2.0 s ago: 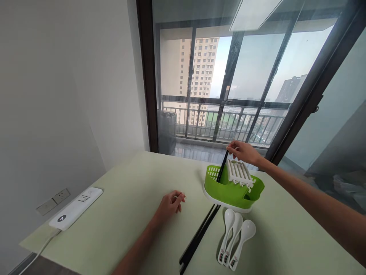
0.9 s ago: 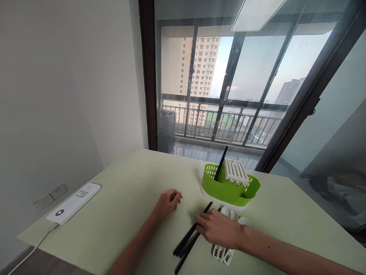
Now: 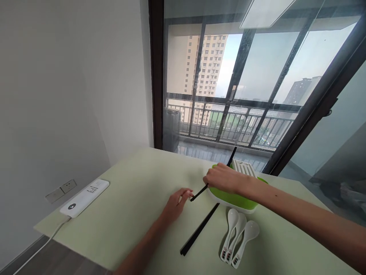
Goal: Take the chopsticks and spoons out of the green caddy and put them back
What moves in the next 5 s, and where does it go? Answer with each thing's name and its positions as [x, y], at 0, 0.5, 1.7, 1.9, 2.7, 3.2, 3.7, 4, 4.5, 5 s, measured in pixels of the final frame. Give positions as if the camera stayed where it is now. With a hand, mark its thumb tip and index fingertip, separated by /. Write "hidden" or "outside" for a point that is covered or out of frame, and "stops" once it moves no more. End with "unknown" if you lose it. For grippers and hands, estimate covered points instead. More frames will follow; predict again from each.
pair of black chopsticks: [204, 189] [196, 190] [224, 144] [233, 146] [226, 163] stops
pair of black chopsticks: [200, 229] [200, 229] [200, 229] [200, 229] [200, 229] [199, 231] [193, 221] [205, 205] [211, 199] [212, 206]
left hand: [188, 192]/[193, 193] [193, 200]/[196, 201] [185, 189]/[184, 185] [185, 189]/[184, 187] [188, 192]/[187, 194] [187, 194]/[188, 196] [196, 201]/[195, 206] [201, 209]/[201, 220] [203, 208]/[205, 220] [206, 215]/[212, 224]

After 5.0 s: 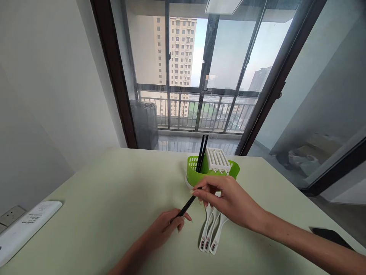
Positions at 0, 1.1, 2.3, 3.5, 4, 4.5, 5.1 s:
pair of black chopsticks: [186, 206] [200, 155] hidden hidden hidden hidden hidden
white soup spoon: [220, 231] [220, 231] [220, 231] [203, 159] [207, 159] [205, 165] [203, 172]
left hand: [183, 216]/[190, 222] [176, 202]/[179, 208] [178, 205]/[181, 213] [179, 206]/[181, 215] stops
right hand: [192, 193]/[197, 200] [202, 138]/[207, 144] [234, 207]/[227, 202] [217, 156]/[216, 159] [206, 170]/[204, 173] [206, 182]/[198, 180] [222, 205]/[221, 207]

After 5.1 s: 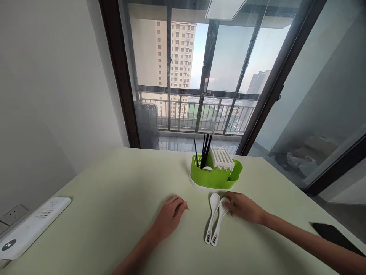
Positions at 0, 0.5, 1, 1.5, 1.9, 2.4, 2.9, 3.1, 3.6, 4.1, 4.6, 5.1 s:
white soup spoon: [221, 216] [223, 179] [202, 158] [199, 163] [196, 166] stops
white soup spoon: [213, 214] [213, 214] [213, 214] [213, 214] [213, 214] [212, 218] [199, 218] [195, 216] [202, 197] [208, 173] [196, 146] [192, 157]
left hand: [185, 203]/[187, 212] [186, 203]/[188, 212] [185, 204]/[188, 212] [186, 204]/[188, 213] [186, 204]/[188, 213] [186, 205]/[188, 213] [188, 207]/[190, 212] [190, 210]/[188, 217] [183, 200]/[184, 213] [173, 190]/[182, 201] [170, 187]/[180, 201] [174, 190]/[183, 205]
right hand: [225, 201]/[224, 204] [237, 166]/[232, 163] [209, 152]/[208, 154] [203, 162]/[203, 163] [202, 166]/[201, 167] [223, 213]/[212, 213] [205, 220]/[209, 228] [198, 217]/[205, 227] [208, 193]/[203, 195] [218, 174]/[210, 166] [193, 146]/[200, 147] [191, 162]/[196, 161]

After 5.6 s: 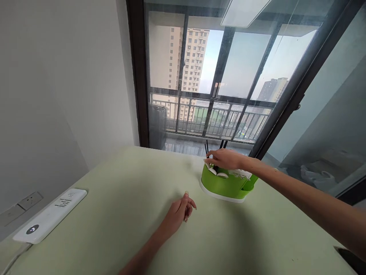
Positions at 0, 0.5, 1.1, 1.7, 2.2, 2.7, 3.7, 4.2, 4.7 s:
green utensil caddy: [228, 183] [228, 183] [250, 174] [256, 172] [263, 170] stops
white soup spoon: [208, 163] [246, 155] stops
left hand: [188, 194]/[195, 210] [190, 195]/[196, 212] [190, 196]/[195, 213] [191, 197]/[195, 213] [182, 198]/[182, 196] [181, 200]/[179, 190] stops
right hand: [206, 160]/[207, 158] [232, 174]/[228, 160] [259, 165]/[256, 155] [266, 165]/[265, 154] [228, 193]/[227, 184] [226, 194]/[225, 185] unknown

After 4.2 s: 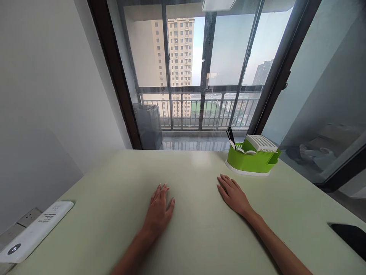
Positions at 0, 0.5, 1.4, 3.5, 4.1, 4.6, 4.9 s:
green utensil caddy: [253, 157] [253, 157] [253, 157] [252, 160] [238, 161] [212, 167] [201, 172]
right hand: [219, 187]/[218, 178] [219, 187]/[218, 178] [220, 187]/[218, 178] [251, 175]/[249, 174] [240, 178]/[237, 175] [220, 188]/[217, 184] [213, 195]/[209, 187]

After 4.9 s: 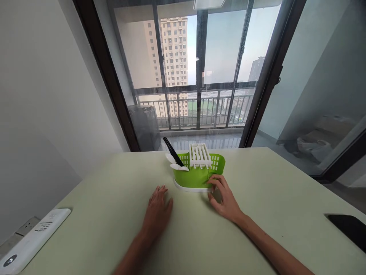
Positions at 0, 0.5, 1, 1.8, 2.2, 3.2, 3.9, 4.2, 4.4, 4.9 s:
bundle of black chopsticks: [173, 152] [173, 152] [173, 152] [175, 149] [178, 149] [182, 147] [156, 133] [143, 148] [125, 184] [116, 203]
left hand: [170, 200]/[169, 191] [159, 177]/[159, 176] [140, 132]/[150, 134] [164, 116]/[168, 118] [178, 120]/[176, 122] [194, 133]/[195, 139] [139, 119]/[142, 115] [134, 134]/[131, 130] [133, 158]/[132, 154] unknown
right hand: [210, 194]/[207, 186] [219, 183]/[223, 177] [224, 179]/[229, 174] [226, 179]/[230, 174] [225, 179]/[229, 174] [224, 180]/[226, 175] stops

